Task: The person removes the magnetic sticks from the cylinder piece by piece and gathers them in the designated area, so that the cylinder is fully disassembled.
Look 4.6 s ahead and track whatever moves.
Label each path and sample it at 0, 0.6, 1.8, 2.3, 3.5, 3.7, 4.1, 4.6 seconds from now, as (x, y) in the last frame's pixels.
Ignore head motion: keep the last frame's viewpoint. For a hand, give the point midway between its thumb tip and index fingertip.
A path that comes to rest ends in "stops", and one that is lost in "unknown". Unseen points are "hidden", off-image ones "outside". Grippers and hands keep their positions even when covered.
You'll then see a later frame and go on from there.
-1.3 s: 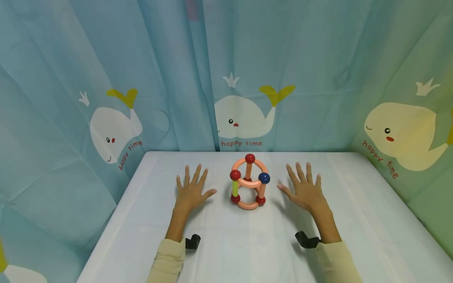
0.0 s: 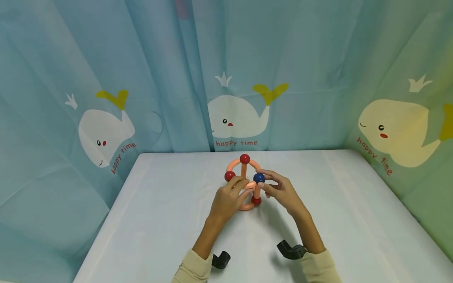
curved pink magnetic stick: (246, 185) (247, 186) (246, 187) (244, 189) (237, 189) stops
left hand: (259, 187) (259, 187) (257, 189) (257, 191) (237, 175) stops
right hand: (267, 178) (267, 179) (266, 178) (267, 179) (271, 182) (269, 195) (265, 199) (263, 198)

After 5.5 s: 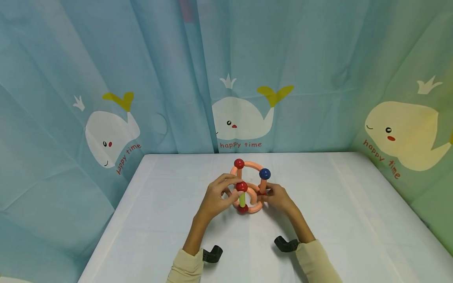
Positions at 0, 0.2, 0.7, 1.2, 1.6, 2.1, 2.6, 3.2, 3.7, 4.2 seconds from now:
curved pink magnetic stick: (253, 195) (255, 195) (257, 195) (258, 194) (258, 193) (261, 192) (261, 192) (262, 191) (265, 191) (283, 189)
right hand: (267, 193) (266, 190) (271, 190) (267, 193) (261, 193) (261, 193) (260, 193) (262, 193) (266, 191) (285, 182)

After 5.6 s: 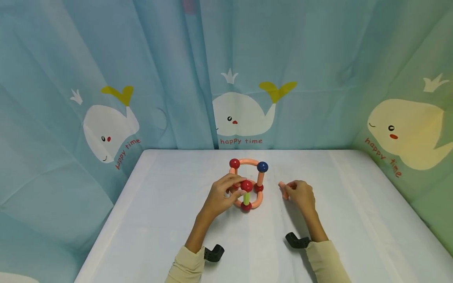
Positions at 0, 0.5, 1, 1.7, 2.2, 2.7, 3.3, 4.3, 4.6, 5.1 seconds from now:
curved pink magnetic stick: (232, 173) (232, 173) (232, 174) (235, 181) (234, 182) (239, 187) (240, 187) stops
red magnetic ball: (246, 186) (246, 186) (246, 186) (246, 186) (247, 186) (254, 187) stops
right hand: (293, 187) (293, 188) (297, 185) (268, 188) (268, 188) (266, 184) (267, 178) (262, 186) stops

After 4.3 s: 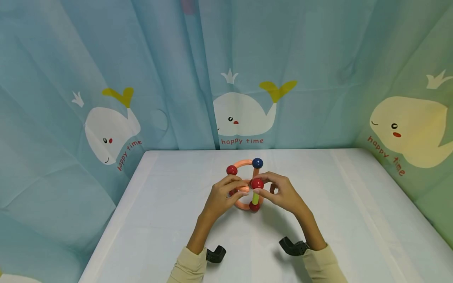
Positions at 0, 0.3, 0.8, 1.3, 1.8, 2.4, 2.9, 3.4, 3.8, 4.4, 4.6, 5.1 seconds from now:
curved pink magnetic stick: (243, 188) (243, 188) (242, 190) (241, 191) (233, 184) stops
red magnetic ball: (257, 184) (256, 184) (256, 185) (256, 185) (257, 185) (257, 186) (257, 186) (258, 182) (261, 180) (276, 173) (274, 165) (267, 154)
left hand: (256, 189) (256, 190) (256, 192) (256, 192) (263, 195) (268, 194) (267, 195) (267, 195) (267, 196) (267, 198) (267, 202) (266, 205)
right hand: (263, 186) (263, 187) (263, 187) (263, 187) (264, 187) (263, 188) (263, 188) (264, 184) (267, 182) (281, 171) (281, 164) (275, 155)

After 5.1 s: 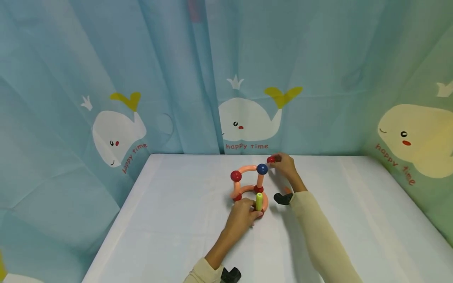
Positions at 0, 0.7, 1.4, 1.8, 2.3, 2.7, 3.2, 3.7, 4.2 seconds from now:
right hand: (280, 161) (276, 158) (276, 158) (283, 155) (295, 161) (275, 190) (264, 198) (269, 201) (269, 206)

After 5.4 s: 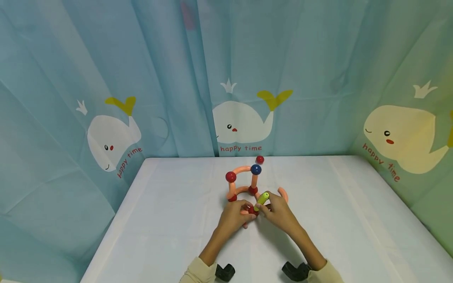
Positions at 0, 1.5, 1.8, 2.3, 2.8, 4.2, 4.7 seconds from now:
lime green magnetic stick: (262, 200) (283, 188) (299, 189) (319, 196) (329, 197) (329, 197) hidden
right hand: (266, 205) (290, 188) (307, 188) (328, 196) (340, 198) (340, 197) (325, 182)

